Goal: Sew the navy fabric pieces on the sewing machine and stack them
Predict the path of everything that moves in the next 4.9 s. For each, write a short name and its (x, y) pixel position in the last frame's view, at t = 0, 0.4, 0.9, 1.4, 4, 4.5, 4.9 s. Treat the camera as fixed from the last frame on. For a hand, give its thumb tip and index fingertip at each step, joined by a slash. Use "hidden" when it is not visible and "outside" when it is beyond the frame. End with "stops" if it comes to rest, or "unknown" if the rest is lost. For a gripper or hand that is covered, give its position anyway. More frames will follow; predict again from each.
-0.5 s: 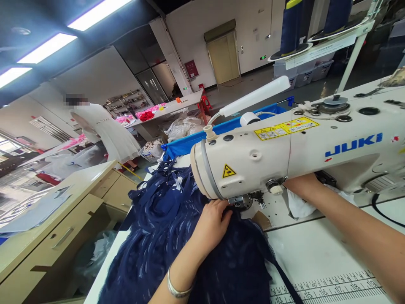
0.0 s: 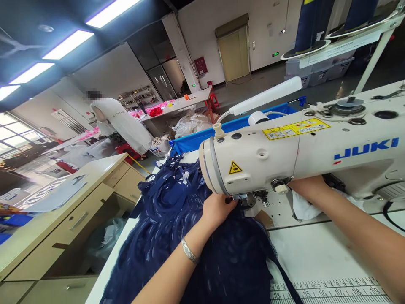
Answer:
left hand: (233, 200)/(231, 197) (233, 199)/(231, 198) (235, 198)/(236, 198) (237, 202)/(239, 204) (234, 199)/(235, 200) stops

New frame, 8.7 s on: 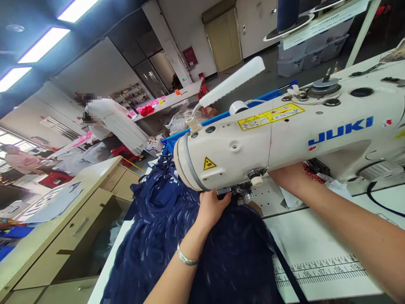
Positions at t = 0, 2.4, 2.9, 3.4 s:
navy lace fabric piece: (235, 228) (221, 233) (228, 232) (227, 233)
left hand: (227, 194)/(227, 195) (221, 206)/(229, 205) (232, 209)/(224, 207) (234, 211)/(234, 204)

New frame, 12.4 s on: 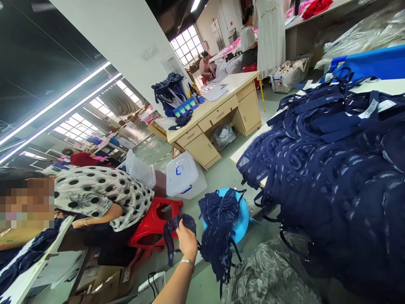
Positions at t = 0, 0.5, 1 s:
navy lace fabric piece: (178, 230) (220, 206) (233, 208)
left hand: (185, 227)/(181, 221) (211, 233)/(212, 217) (231, 245)/(237, 228)

